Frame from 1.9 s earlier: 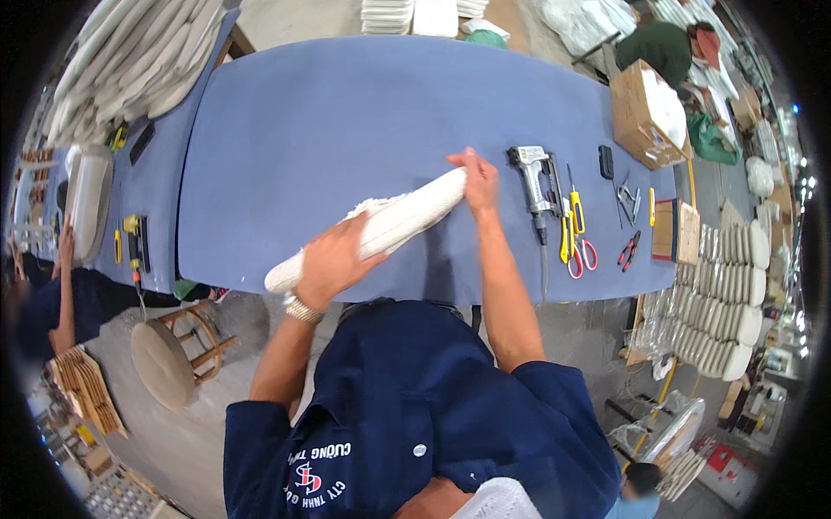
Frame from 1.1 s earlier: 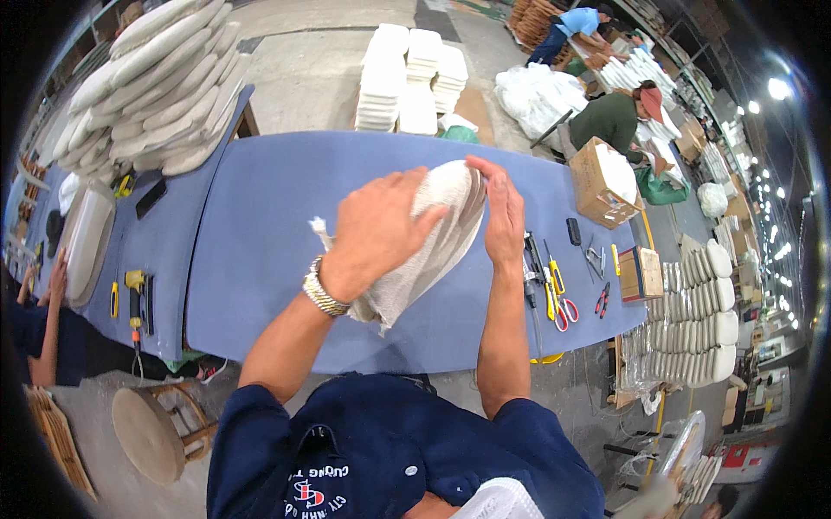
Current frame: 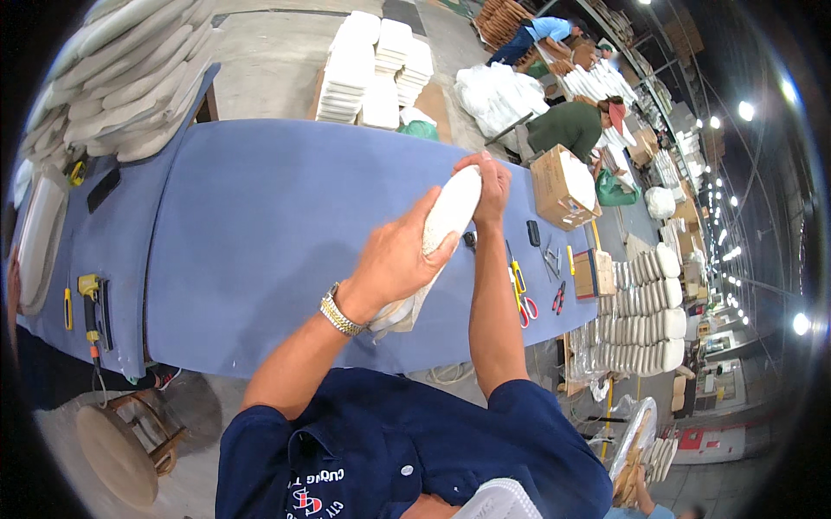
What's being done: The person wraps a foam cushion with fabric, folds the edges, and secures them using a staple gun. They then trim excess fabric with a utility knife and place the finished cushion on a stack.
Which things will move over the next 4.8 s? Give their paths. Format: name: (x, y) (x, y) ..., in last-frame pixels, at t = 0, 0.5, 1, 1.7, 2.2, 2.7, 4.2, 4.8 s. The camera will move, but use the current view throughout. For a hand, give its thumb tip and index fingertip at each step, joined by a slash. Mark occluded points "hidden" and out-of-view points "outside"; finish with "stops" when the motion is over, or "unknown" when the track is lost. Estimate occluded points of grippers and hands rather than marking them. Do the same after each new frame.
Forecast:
cream fabric-covered cushion: (431, 247) (445, 263) (503, 276) (374, 293) (362, 317) (377, 306) (367, 274) (370, 275)
left hand: (453, 243)/(432, 190) (447, 325)/(427, 273) (542, 306)/(547, 260) (359, 316)/(319, 283) (292, 361)/(283, 360) (318, 350)/(298, 351) (661, 356)/(682, 304) (650, 358)/(666, 311)
right hand: (484, 154)/(456, 168) (514, 174)/(486, 182) (548, 192)/(520, 204) (413, 260)/(409, 244) (434, 275)/(427, 275) (442, 282)/(439, 280) stops

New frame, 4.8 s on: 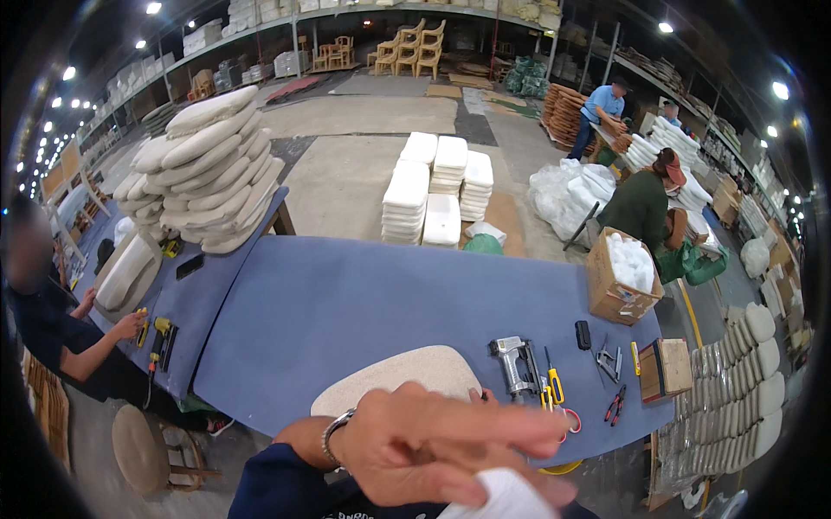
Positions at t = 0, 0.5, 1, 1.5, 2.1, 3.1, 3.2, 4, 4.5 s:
cream fabric-covered cushion: (400, 380) (400, 378) (395, 388) (405, 414) (397, 412) (400, 411) (400, 411) (397, 426) (400, 424)
left hand: (471, 486)/(548, 412) (458, 491)/(552, 391) outside/(571, 432) (420, 378)/(434, 345) (318, 432)/(323, 446) (317, 422)/(334, 421) (315, 422)/(331, 422) (309, 457)/(309, 454) (447, 413)/(468, 369)
right hand: (470, 392)/(474, 391) (471, 394)/(473, 394) (468, 392)/(472, 393) (469, 394)/(475, 394) (480, 390)/(480, 390) (485, 362)/(483, 359) (480, 364)/(479, 359) (467, 393)/(473, 390) (461, 407)/(460, 405)

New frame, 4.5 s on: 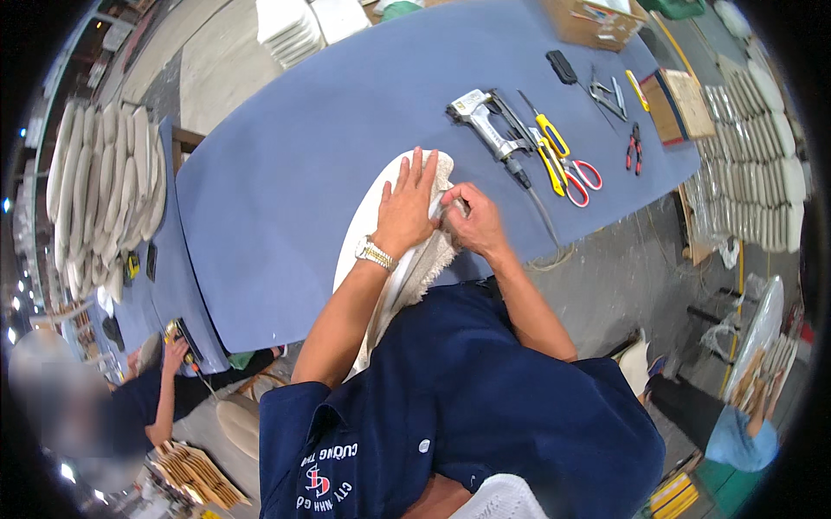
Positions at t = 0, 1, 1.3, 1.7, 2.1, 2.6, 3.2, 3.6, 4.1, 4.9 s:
cream fabric-covered cushion: (390, 259) (347, 190) (338, 207) (355, 199) (370, 203) (348, 211) (334, 267) (347, 238) (298, 209) (289, 207)
left hand: (436, 218)/(432, 156) (330, 195)/(299, 133) (316, 183)/(286, 131) (326, 142)/(316, 113) (335, 141)/(332, 134) (265, 189)/(281, 143) (298, 295)/(281, 244) (302, 248)/(299, 224) (268, 146)/(263, 163) (271, 242)/(224, 204)
right hand: (448, 205)/(447, 203) (370, 152)/(368, 136) (333, 130)/(317, 86) (343, 118)/(333, 84) (330, 124)/(346, 90) (302, 131)/(315, 69) (396, 258)/(387, 156) (370, 70)/(368, 110) (299, 64)/(300, 94) (335, 69)/(319, 107)

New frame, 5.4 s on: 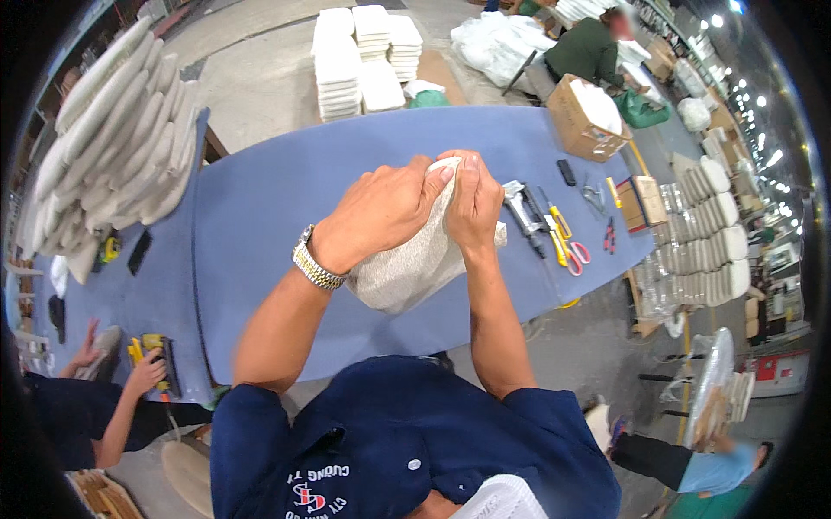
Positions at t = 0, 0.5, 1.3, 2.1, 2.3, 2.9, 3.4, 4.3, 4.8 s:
cream fabric-covered cushion: (415, 247) (391, 255) (376, 290) (390, 282) (392, 282) (395, 287) (398, 278) (453, 234) (513, 225)
left hand: (447, 178)/(420, 183) (387, 220)/(378, 192) (329, 259)/(338, 223) (344, 246)/(352, 210) (349, 247)/(353, 212) (360, 253)/(368, 215) (360, 247)/(365, 207) (434, 223)/(426, 197) (519, 215)/(504, 184)
right hand: (469, 155)/(443, 159) (431, 172)/(420, 165) (372, 284)/(359, 235) (402, 282)/(386, 229) (382, 282)/(377, 227) (387, 260)/(386, 222) (409, 238)/(403, 211) (523, 186)/(511, 179) (551, 138)/(526, 151)

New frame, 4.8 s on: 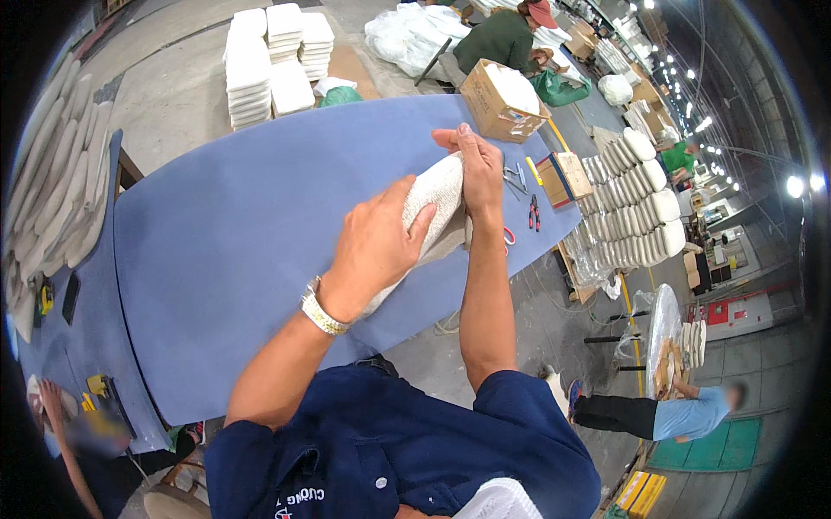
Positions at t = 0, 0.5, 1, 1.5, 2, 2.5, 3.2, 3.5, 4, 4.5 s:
cream fabric-covered cushion: (428, 221) (453, 225) (448, 238) (467, 224) (451, 239) (412, 227) (354, 260) (359, 252) (309, 269) (405, 211)
left hand: (433, 210)/(414, 179) (468, 226)/(446, 189) (465, 255)/(444, 211) (449, 266)/(442, 221) (434, 283)/(420, 234) (327, 297)/(320, 265) (302, 308)/(292, 278) (305, 304)/(289, 272) (361, 249)/(330, 195) (416, 218)/(393, 188)
right hand: (463, 125)/(437, 141) (476, 152)/(458, 170) (503, 164)/(479, 177) (461, 217)/(458, 210) (483, 189)/(470, 197) (495, 149)/(468, 164) (348, 237)/(354, 244) (301, 267)/(311, 269) (359, 190)/(346, 208) (465, 133)/(436, 147)

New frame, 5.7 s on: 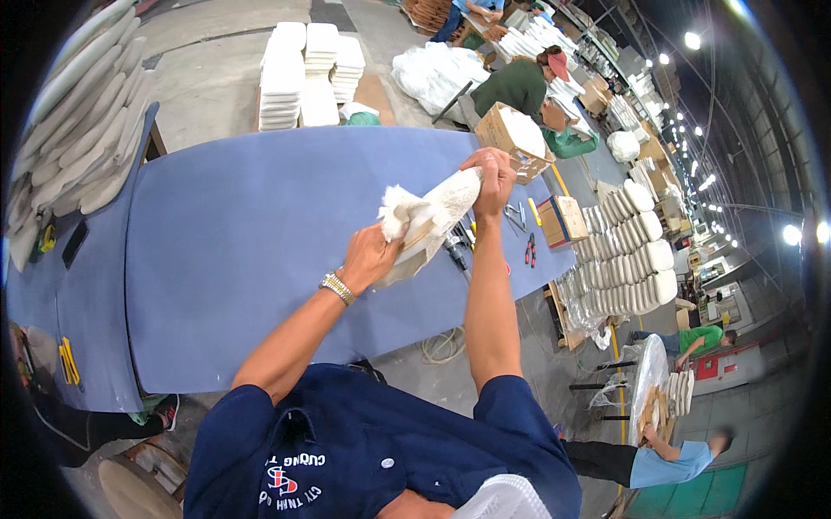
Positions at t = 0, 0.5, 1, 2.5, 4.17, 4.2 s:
cream fabric-covered cushion: (426, 223) (389, 280) (380, 262) (379, 237) (381, 247) (381, 247)
left hand: (400, 243)/(399, 231) (384, 215)/(385, 214) (355, 183)/(357, 193) (365, 169)/(375, 192) (347, 182)/(355, 184) (352, 181)/(358, 183)
right hand: (488, 159)/(467, 166) (426, 172)/(404, 175) (365, 178)/(364, 182) (391, 178)/(380, 187) (386, 192)/(379, 201) (387, 193)/(379, 202)

